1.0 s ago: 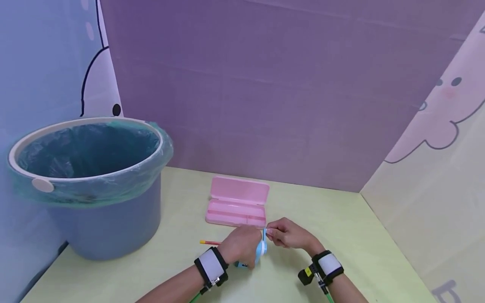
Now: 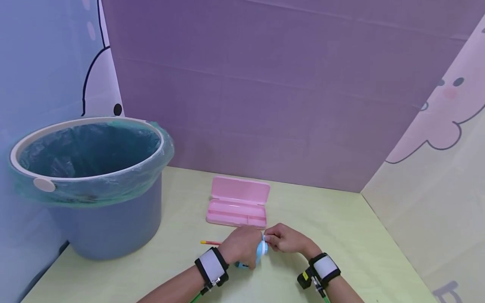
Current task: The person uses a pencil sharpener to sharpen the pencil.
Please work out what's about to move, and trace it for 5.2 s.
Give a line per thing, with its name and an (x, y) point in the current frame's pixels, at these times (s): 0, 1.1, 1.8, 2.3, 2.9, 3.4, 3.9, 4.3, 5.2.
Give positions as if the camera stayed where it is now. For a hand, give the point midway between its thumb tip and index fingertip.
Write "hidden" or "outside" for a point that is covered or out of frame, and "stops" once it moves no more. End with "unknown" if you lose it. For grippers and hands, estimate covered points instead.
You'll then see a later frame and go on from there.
right hand: (264, 237) (264, 248) (264, 254) (264, 257) (264, 263) (266, 266) (267, 266) (269, 265) (272, 259)

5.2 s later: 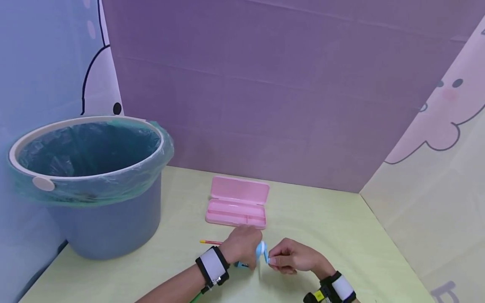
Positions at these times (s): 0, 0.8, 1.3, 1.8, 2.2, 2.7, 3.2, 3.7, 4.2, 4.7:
right hand: (271, 259) (271, 251) (271, 248) (271, 245) (271, 240) (269, 234) (265, 235) (263, 239) (263, 243) (262, 248)

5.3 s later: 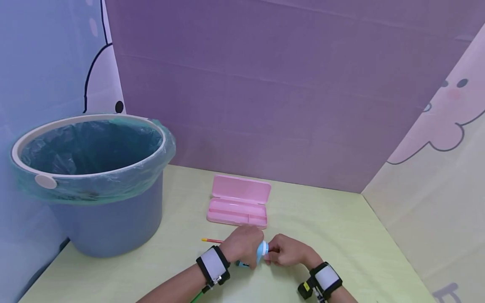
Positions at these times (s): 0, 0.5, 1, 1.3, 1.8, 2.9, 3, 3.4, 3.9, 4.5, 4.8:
right hand: (263, 254) (263, 260) (264, 262) (264, 264) (267, 265) (269, 263) (269, 263) (271, 261) (272, 255) (272, 245) (272, 242)

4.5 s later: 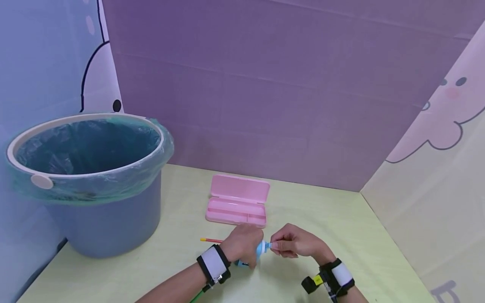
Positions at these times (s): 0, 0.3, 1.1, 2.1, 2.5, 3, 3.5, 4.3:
right hand: (271, 245) (271, 241) (267, 231) (263, 249) (261, 255) (261, 259) (265, 263) (270, 255)

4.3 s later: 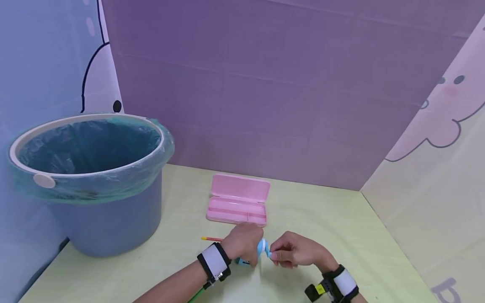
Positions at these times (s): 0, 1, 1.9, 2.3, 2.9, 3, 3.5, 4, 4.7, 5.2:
red pencil with yellow end: (217, 240) (217, 240) (217, 240) (217, 240) (217, 240) (217, 240) (217, 240) (217, 240) (231, 244) (231, 243)
left hand: (252, 251) (252, 251) (253, 250) (253, 249) (251, 251) (251, 251) (252, 251) (261, 243) (228, 235) (224, 235)
right hand: (271, 254) (270, 242) (264, 230) (263, 239) (262, 252) (262, 254) (263, 254) (268, 230) (240, 236) (240, 240)

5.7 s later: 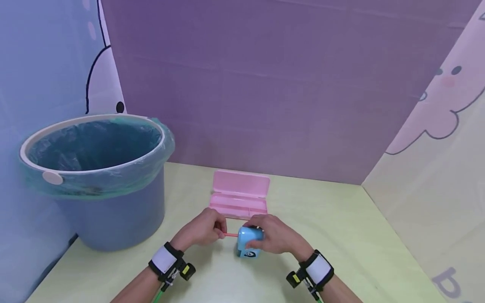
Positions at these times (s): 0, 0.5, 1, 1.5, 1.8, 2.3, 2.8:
red pencil with yellow end: (230, 235) (229, 233) (227, 232) (220, 229) (211, 220) (223, 194) hidden
left hand: (223, 230) (221, 230) (219, 230) (209, 228) (202, 223) (220, 201) unknown

